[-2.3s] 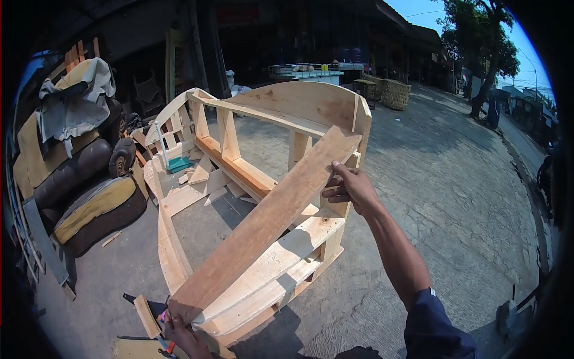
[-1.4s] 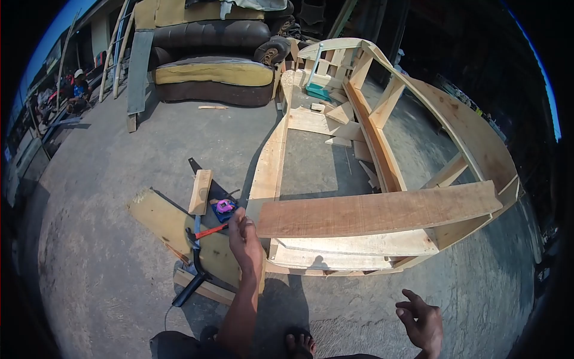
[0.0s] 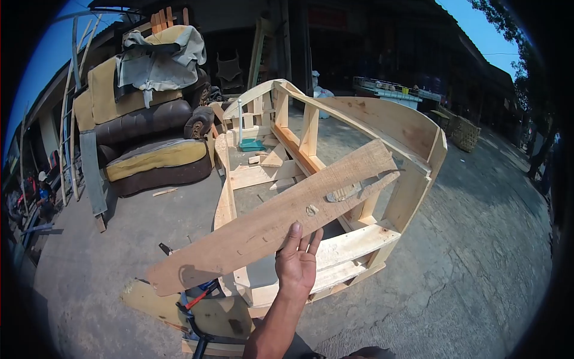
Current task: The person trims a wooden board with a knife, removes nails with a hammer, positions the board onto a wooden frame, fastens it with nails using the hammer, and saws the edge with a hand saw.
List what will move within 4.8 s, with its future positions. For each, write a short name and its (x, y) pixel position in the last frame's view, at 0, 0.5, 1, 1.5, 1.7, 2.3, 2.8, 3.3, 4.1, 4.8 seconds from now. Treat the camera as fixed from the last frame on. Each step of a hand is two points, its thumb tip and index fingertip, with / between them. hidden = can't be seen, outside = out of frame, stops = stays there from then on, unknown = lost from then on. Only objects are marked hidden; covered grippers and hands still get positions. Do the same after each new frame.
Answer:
long notched brown wooden board: (274, 223) (346, 214) (355, 208) (364, 201) (357, 203) (338, 211) (310, 227) (310, 229) (339, 217) (348, 216)
short grey strip: (381, 174) (401, 179) (409, 167) (413, 166) (412, 164) (411, 163) (394, 165) (394, 169) (408, 162) (418, 162)
left hand: (298, 224)/(296, 215) (367, 209)/(366, 208) (379, 201)/(375, 200) (314, 239)/(316, 230) (285, 255)/(276, 221) (284, 269)/(280, 229) (223, 246)/(223, 252) (225, 253)/(231, 260) (232, 246)/(230, 261) (233, 246)/(237, 258)
right hand: outside outside/(317, 356) (334, 358)/(324, 342) (319, 356)/(311, 343) (307, 358)/(302, 347) outside/(302, 353) outside outside outside outside

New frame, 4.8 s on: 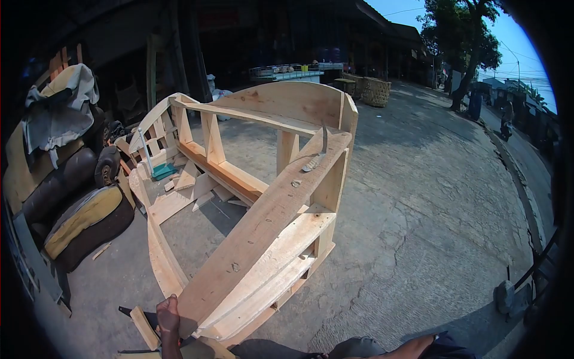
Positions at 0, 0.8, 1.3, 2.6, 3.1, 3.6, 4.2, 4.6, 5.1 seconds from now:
orange-handled claw hammer: (173, 350) (173, 350) (173, 350) (173, 350) (173, 350) (174, 346) (173, 349) (182, 346) (143, 313)

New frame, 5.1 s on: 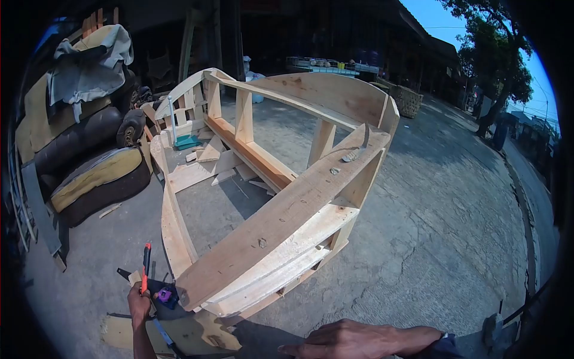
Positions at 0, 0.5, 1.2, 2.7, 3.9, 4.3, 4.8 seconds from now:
orange-handled claw hammer: (145, 278) (220, 358) (335, 316) (293, 350) (298, 344) (302, 354) (320, 336)
yellow foam sheet: (166, 335) (166, 335) (166, 335) (154, 336) stops
left hand: (146, 290)/(145, 286) outside/(216, 355) (173, 290)/(175, 285) (187, 352)/(184, 341) (193, 342)/(192, 340) (203, 339)/(203, 335) (201, 339)/(200, 334)
right hand: outside/(286, 349) (246, 356)/(221, 339) (318, 341)/(304, 340) (310, 343)/(293, 336) (317, 339)/(308, 338) (316, 351)/(305, 350) (342, 335)/(319, 328)

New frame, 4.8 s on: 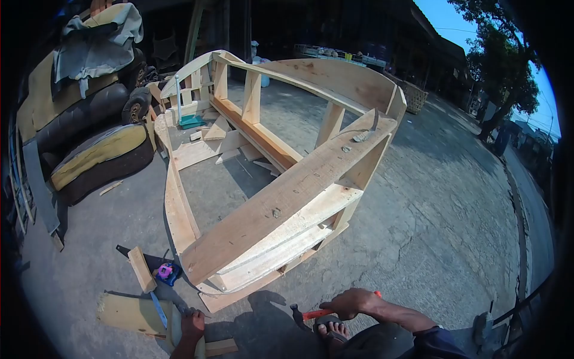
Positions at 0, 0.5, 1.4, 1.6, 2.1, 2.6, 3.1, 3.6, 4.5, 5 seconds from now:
orange-handled claw hammer: (323, 312) (325, 307) (311, 312) (305, 314) (322, 306) (345, 287) (360, 309) (412, 229) (419, 123) (401, 110)
yellow foam sheet: (152, 317) (143, 312) (144, 318) (142, 317) (151, 317) (148, 303) hidden hidden (175, 193) (175, 193)
steel nails: hidden hidden hidden (195, 315) (207, 316) (263, 275) (378, 167) (372, 102) stops
left hand: (201, 318)/(199, 313) (199, 314)/(196, 312) (188, 313)/(189, 311) (195, 315)/(195, 312) (209, 319)/(208, 317) (219, 305)/(218, 305) (376, 164)/(373, 160) (375, 104)/(370, 104) (373, 109)/(370, 109) (379, 110)/(375, 108)
right hand: (344, 312)/(322, 305) (346, 306)/(329, 303) (331, 314)/(312, 308) (323, 317)/(304, 308) (344, 308)/(323, 301) (365, 292)/(352, 289) (372, 317)/(367, 320) (421, 240)/(416, 234) (429, 140)/(426, 138) (415, 129)/(416, 126)

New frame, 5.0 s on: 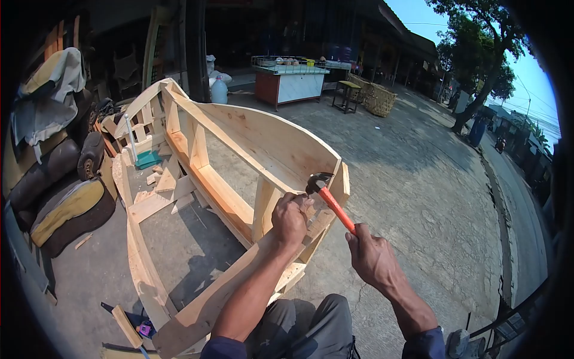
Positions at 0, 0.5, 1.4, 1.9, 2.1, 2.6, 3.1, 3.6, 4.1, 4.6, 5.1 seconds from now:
orange-handled claw hammer: (337, 210) (346, 219) (362, 208) (355, 216) (351, 218) (342, 215) (365, 184) (494, 202) (347, 222) (389, 172) (339, 234)
left hand: (312, 199)/(308, 195) (289, 207)/(282, 198) (287, 208)/(278, 225) (291, 212)/(281, 228) (290, 211)/(280, 228) (286, 214)/(282, 231) (280, 213)/(281, 233) (281, 211)/(282, 234) (277, 209)/(279, 231) (278, 212)/(281, 233) (280, 219)/(280, 229)
right hand: (352, 239)/(356, 230) (355, 242)/(359, 234) (371, 235)/(372, 234) (366, 243)/(369, 242) (362, 245)/(365, 243) (361, 238)/(366, 235) (369, 222)/(377, 226) (409, 225)/(399, 216) (349, 249)/(361, 249) (369, 214)/(369, 211) (349, 257)/(355, 254)

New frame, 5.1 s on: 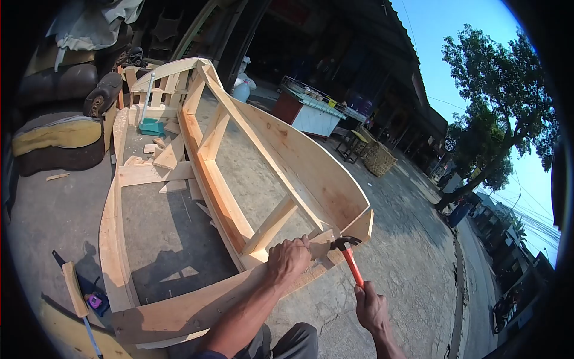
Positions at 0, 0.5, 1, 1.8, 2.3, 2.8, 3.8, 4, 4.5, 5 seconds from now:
long notched brown wooden board: (229, 297) (229, 297) (229, 297) (229, 297) (229, 297) (220, 258) (200, 305) stops
orange-handled claw hammer: (353, 267) (342, 339) (344, 334) (339, 335) (349, 332) (342, 328) hidden hidden outside outside
yellow foam sheet: (90, 335) (90, 335) (90, 335) (90, 335) (90, 335) (90, 335) (95, 347) (96, 348) outside outside
left hand: (304, 241)/(297, 250) (334, 272)/(332, 260) (318, 260)/(316, 257) (323, 262)/(314, 255) (248, 342)/(252, 332) (97, 309)/(106, 308) unknown
right hand: (358, 288)/(362, 287) (338, 348)/(331, 348) (335, 347)/(330, 349) (331, 349)/(328, 349) (338, 344)/(336, 342) (334, 343)/(329, 340) unknown

